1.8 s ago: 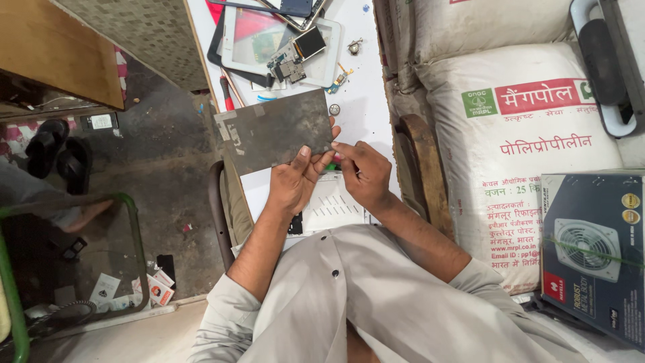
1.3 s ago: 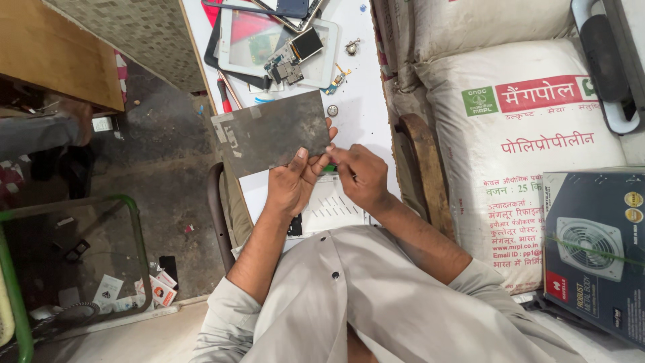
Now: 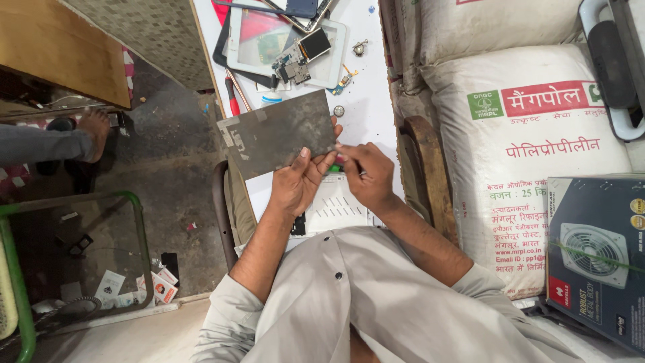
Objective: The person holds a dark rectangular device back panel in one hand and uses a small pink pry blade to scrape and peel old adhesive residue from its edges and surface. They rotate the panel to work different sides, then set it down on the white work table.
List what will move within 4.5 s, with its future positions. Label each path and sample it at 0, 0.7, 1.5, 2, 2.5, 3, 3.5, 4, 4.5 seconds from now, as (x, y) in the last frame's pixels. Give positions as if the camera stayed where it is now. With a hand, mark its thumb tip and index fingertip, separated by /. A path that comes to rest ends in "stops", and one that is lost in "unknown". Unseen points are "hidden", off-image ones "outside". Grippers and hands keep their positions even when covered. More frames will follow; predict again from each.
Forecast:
dark rectangular back panel: (278, 133) (279, 133) (281, 135) (279, 134) (280, 135) (280, 134) (283, 137) (289, 142) (337, 150)
small pry blade: (337, 149) (339, 150) (333, 153) (337, 151) (337, 152) (332, 155) (338, 152) (353, 147) (408, 116)
left hand: (307, 146)/(320, 120) (303, 145)/(320, 121) (308, 146)/(325, 120) (308, 145)/(326, 122) (308, 145)/(326, 122) (308, 146)/(327, 124) (310, 147)/(328, 125) (314, 155)/(331, 130) (354, 176)/(369, 169)
right hand: (345, 157)/(336, 149) (347, 157)/(341, 148) (347, 157)/(339, 149) (347, 157)/(340, 150) (347, 156)/(340, 150) (345, 156)/(340, 151) (345, 152)/(339, 145) (365, 142)/(358, 134) (412, 119)/(401, 114)

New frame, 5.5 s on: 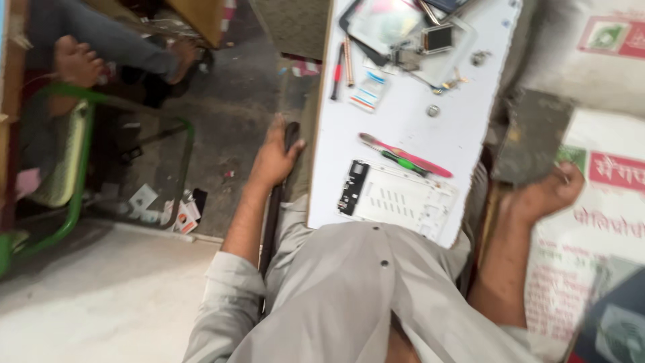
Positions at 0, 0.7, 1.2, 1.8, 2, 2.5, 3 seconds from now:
dark rectangular back panel: (532, 138) (534, 134) (525, 131) (541, 127) stops
small pry blade: (562, 175) (576, 154) (566, 151) (568, 150) (572, 147) (577, 146) (578, 147)
left hand: (313, 129)/(283, 94) (317, 124)/(317, 106) (289, 120)/(289, 112) (302, 133)/(291, 115) stops
right hand: (564, 154)/(579, 150) (591, 145)/(582, 141) (573, 143)/(565, 141) (575, 149)/(566, 143) (576, 149)/(567, 143) (579, 148)/(571, 143) (587, 146)/(578, 141)

